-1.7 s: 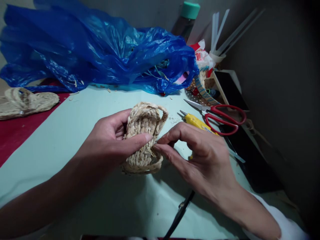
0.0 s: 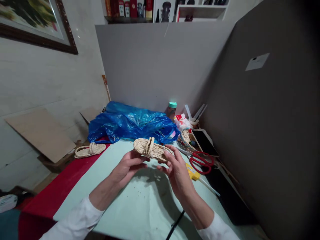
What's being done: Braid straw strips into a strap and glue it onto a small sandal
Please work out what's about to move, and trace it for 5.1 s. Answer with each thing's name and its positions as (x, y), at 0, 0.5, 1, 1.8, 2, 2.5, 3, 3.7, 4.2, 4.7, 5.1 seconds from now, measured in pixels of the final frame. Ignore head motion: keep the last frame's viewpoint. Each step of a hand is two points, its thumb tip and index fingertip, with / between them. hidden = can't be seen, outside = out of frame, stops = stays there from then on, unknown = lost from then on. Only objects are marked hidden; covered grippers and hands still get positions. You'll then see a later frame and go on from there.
small woven straw sandal: (153, 150) (141, 154) (147, 152) (151, 152) (157, 148) (150, 154) (150, 155) (146, 150) (148, 152) (145, 157) (106, 170)
left hand: (147, 159)/(148, 149) (143, 162)/(144, 161) (141, 165)/(137, 174) (145, 168)/(145, 175) (143, 171)/(143, 176) (146, 158)/(151, 155) (144, 161)/(151, 154) (139, 155)/(144, 148) (141, 158)/(147, 152) (136, 159)/(144, 155) (93, 168)/(106, 167)
right hand: (166, 150)/(166, 147) (148, 160)/(148, 158) (148, 161)/(152, 160) (150, 163)/(156, 161) (155, 158)/(162, 159) (150, 162)/(156, 164) (149, 160)/(154, 165) (144, 172)/(144, 163) (149, 169)/(145, 167) (146, 176)/(139, 170) (150, 184)/(138, 179)

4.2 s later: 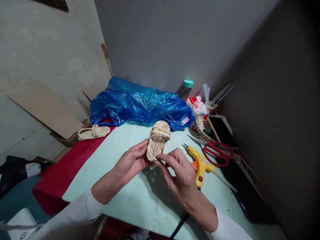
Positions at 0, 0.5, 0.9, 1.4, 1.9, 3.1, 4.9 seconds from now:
small woven straw sandal: (158, 141) (154, 145) (111, 157) (83, 147) stops
left hand: (150, 148)/(157, 141) (143, 148)/(153, 144) (95, 156)/(109, 154) (68, 139)/(72, 150) (46, 139)/(59, 143) (155, 190)/(159, 190) outside/(216, 211)
right hand: (160, 162)/(156, 160) (157, 170)/(148, 164) (160, 177)/(147, 172) (156, 176)/(145, 172) (160, 168)/(156, 166) (166, 225)/(169, 199) unknown

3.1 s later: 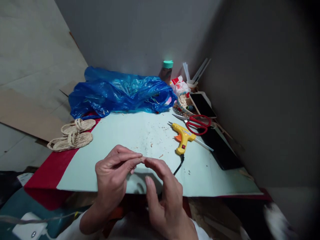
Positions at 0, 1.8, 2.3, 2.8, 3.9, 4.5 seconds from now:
yellow hot glue gun: (183, 136) hidden hidden (188, 129) (173, 131) (172, 130)
left hand: (139, 158)/(140, 156) (194, 191)/(196, 168) (174, 133)/(172, 121) (172, 179)/(168, 182) (170, 139)/(172, 139) (173, 148)/(175, 142)

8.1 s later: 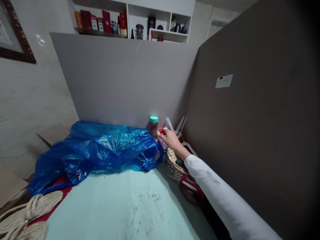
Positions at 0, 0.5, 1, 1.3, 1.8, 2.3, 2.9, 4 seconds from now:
clear drinking bottle: (153, 129) (154, 129) (156, 122) (157, 139) (152, 219) outside (155, 231) (158, 212)
mint green bottle lid: (154, 119) (154, 119) (158, 109) (159, 119) (157, 183) (168, 216) (161, 214) (161, 187)
right hand: (158, 135)/(159, 133) (153, 127)/(155, 126) (154, 118)/(157, 116) (151, 139)/(155, 131) (143, 217)/(145, 187) outside/(152, 193) outside/(150, 197) (144, 210)/(154, 189)

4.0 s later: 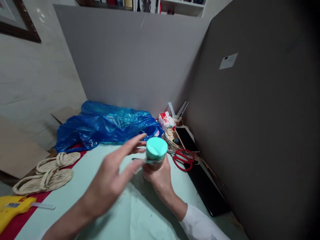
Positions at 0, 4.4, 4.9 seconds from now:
mint green bottle lid: (157, 148) hidden (134, 123)

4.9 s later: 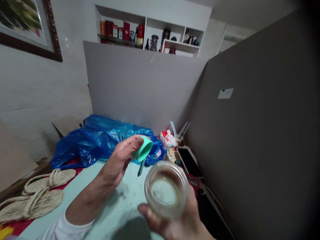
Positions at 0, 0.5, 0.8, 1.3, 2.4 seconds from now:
clear drinking bottle: hidden (162, 180) (163, 201) (175, 141) (158, 131)
mint green bottle lid: (142, 148) (163, 155) (163, 161) (182, 117) (159, 121)
left hand: (145, 138)/(149, 140) (174, 159)/(171, 145) (164, 165)/(173, 152) (146, 146)/(152, 149) (148, 166)/(153, 168)

